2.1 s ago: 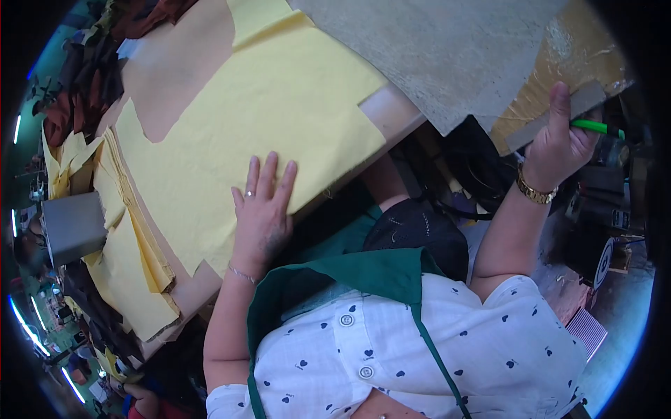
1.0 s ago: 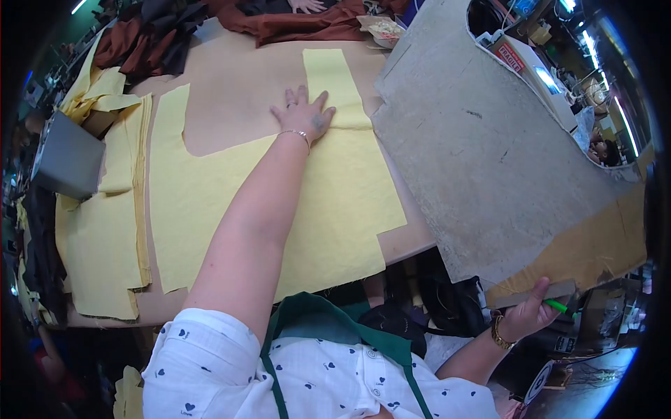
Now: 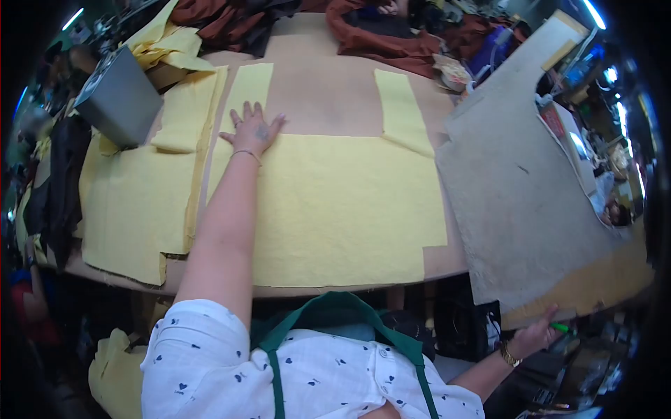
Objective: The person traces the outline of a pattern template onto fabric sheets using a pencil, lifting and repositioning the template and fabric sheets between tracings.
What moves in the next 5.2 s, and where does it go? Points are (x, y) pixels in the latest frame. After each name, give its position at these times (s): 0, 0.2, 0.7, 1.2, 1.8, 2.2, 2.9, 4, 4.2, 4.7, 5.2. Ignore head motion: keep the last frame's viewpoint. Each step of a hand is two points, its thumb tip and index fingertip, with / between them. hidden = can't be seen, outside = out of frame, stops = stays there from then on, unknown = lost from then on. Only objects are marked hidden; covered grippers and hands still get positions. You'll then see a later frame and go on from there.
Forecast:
gray U-shaped pattern template: (529, 204) (526, 214) (531, 233) (520, 237) (502, 193) (402, 243) (328, 211) (331, 210) (325, 208) (341, 205) (332, 202)
green pencil: (560, 327) (561, 328) (560, 354) (538, 349) (563, 321) (561, 298) (435, 192) (436, 189) (441, 187) (455, 175) (452, 177)
yellow U-shaped fabric sheet: (330, 204) (332, 204) hidden hidden (322, 223) (322, 223) (322, 223) (338, 153) (335, 152) (344, 149) (330, 150)
left hand: (283, 118)/(256, 103) (321, 166)/(308, 133) unknown
right hand: (543, 314)/(556, 311) (561, 308)/(568, 302) (555, 333)/(564, 327) (535, 324)/(545, 320) (557, 307)/(569, 294) (547, 292)/(545, 275) (428, 196)/(436, 199) (428, 199)/(441, 199) (428, 197)/(441, 198) (441, 185)/(453, 186) (437, 184)/(449, 186)

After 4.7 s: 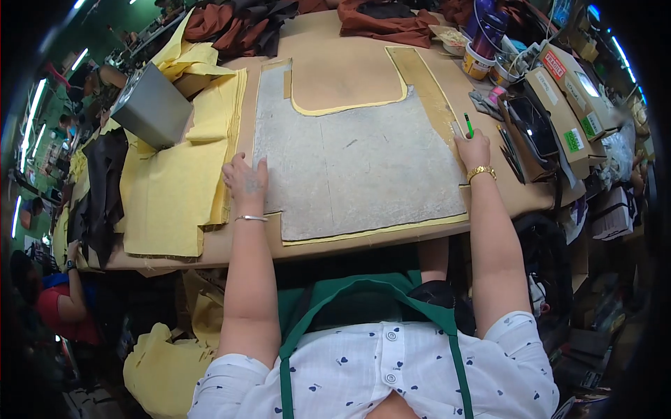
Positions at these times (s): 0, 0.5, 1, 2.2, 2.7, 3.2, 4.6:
gray U-shaped pattern template: (362, 164) (351, 166) (352, 164) (364, 166) (364, 169) (363, 168) (339, 161)
green pencil: (469, 127) (467, 130) (467, 137) (464, 143) (465, 143) (467, 143) (472, 144)
left hand: (257, 159)/(238, 158) (263, 177)/(251, 177) (267, 216)/(255, 190) (260, 169)/(244, 158) (261, 170)/(247, 157) (261, 172)/(249, 159) (262, 167)/(248, 153)
right hand: (457, 138)/(470, 138) (454, 138)/(467, 140) (456, 147)/(469, 144) (452, 157)/(463, 148) stops

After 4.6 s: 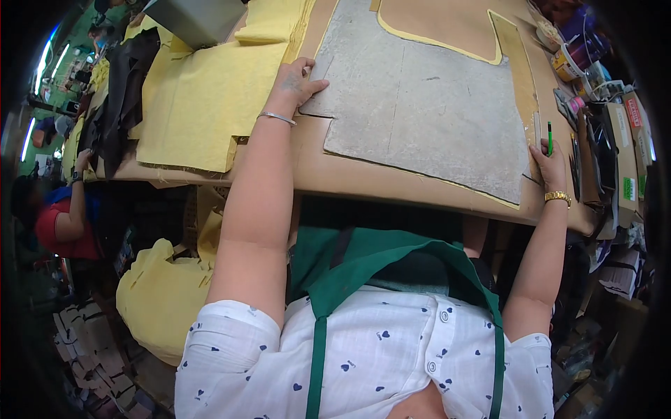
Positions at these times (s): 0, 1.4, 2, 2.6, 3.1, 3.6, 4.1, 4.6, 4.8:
gray U-shaped pattern template: (423, 102) (433, 102) (444, 114) (442, 114) (432, 103) stops
green pencil: (549, 140) (547, 140) (545, 137) (546, 136) (548, 139) (447, 139) (358, 146) (485, 175) (544, 204)
yellow U-shaped fabric sheet: (438, 44) (432, 43) (426, 39) (425, 39) (457, 48) stops
left hand: (326, 83)/(311, 64) (320, 83)/(307, 57) (321, 81)/(310, 58) (322, 83)/(310, 58) (323, 82)/(307, 55) (349, 136)/(356, 89) stops
right hand: (531, 146)/(540, 143) (528, 146)/(539, 144) (528, 144)/(539, 142) (527, 144)/(538, 143) (528, 143)/(538, 141) (440, 127)/(421, 138) (335, 152)/(342, 150) (460, 181)/(464, 176) (526, 203)/(528, 203)

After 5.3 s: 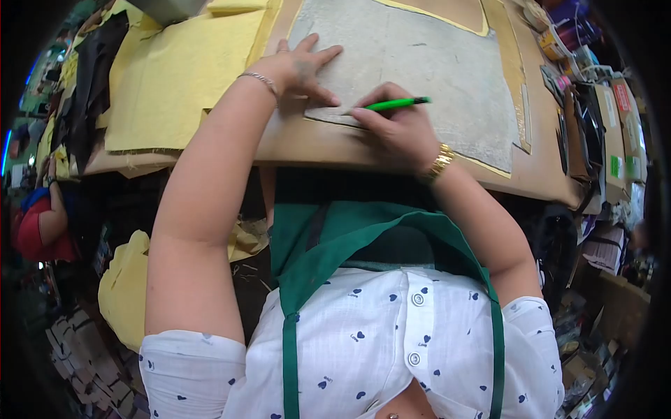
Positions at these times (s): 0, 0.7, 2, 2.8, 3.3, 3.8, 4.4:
green pencil: (388, 105) (341, 108) (503, 90) (283, 46) (282, 46) (296, 33) (488, 43)
left hand: (329, 104)/(337, 48) (324, 101)/(336, 48) (408, 75)/(408, 57) (387, 48)/(375, 20) (389, 50)/(378, 16) (406, 53)/(389, 17) (401, 45)/(389, 18)
right hand: (356, 113)/(366, 112) (315, 116)/(326, 111) (485, 85)/(484, 87) (270, 73)/(285, 63) (263, 73)/(280, 69) (276, 52)/(294, 44) (484, 33)/(478, 39)

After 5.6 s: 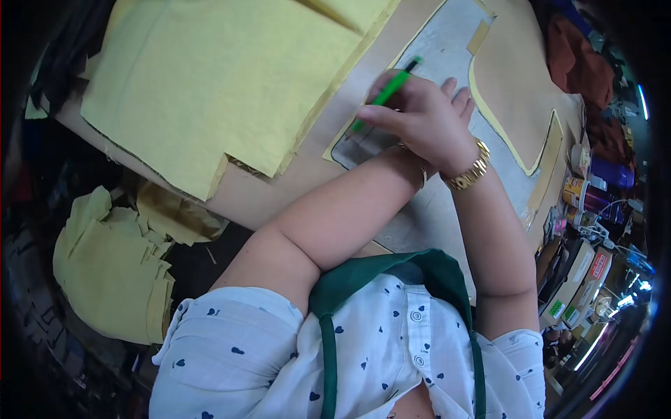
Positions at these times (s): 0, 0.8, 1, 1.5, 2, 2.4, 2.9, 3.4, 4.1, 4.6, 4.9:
green pencil: (386, 93) (445, 24) outside outside (353, 91) (426, 40) outside (529, 50) outside (510, 8) (507, 5)
left hand: (466, 139)/(471, 98) (474, 142)/(470, 97) (475, 143)/(473, 98) (472, 143)/(466, 97) (470, 139)/(466, 94) (470, 143)/(466, 98) (474, 144)/(471, 98) (490, 112)/(485, 72) (489, 22)/(486, 11) (484, 22)/(482, 11) (483, 22)/(482, 10)
right hand: (363, 115)/(373, 109) (428, 28)/(434, 28) outside outside (333, 119)/(347, 112) (406, 48)/(413, 48) outside (529, 38)/(525, 41) outside outside outside/(495, 0)

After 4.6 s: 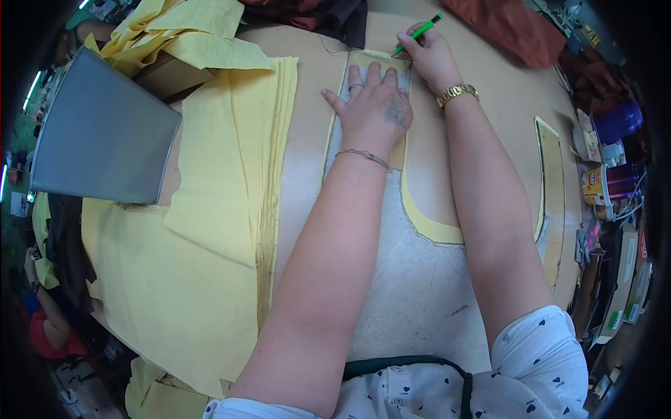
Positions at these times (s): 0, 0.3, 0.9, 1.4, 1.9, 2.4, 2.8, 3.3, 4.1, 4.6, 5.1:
green pencil: (417, 34) (411, 32) (426, 73) (447, 62) (473, 84) (440, 65) (436, 182) (450, 62) (500, 260) (555, 241) (553, 237)
left hand: (396, 93)/(388, 74) (395, 94)/(388, 72) (395, 91)/(389, 70) (396, 96)/(390, 75) (397, 95)/(390, 74) (399, 93)/(391, 72) (396, 93)/(389, 73) (399, 95)/(390, 74) (398, 92)/(389, 69) (390, 90)/(381, 69) (531, 322)/(540, 309)
right hand: (388, 34)/(394, 36) (390, 36)/(396, 37) (406, 81)/(414, 81) (427, 57)/(429, 60) (447, 78)/(451, 79) (421, 63)/(426, 65) (412, 179)/(416, 173) (430, 61)/(433, 61) (479, 259)/(483, 254) (543, 244)/(544, 241) (543, 248)/(545, 244)

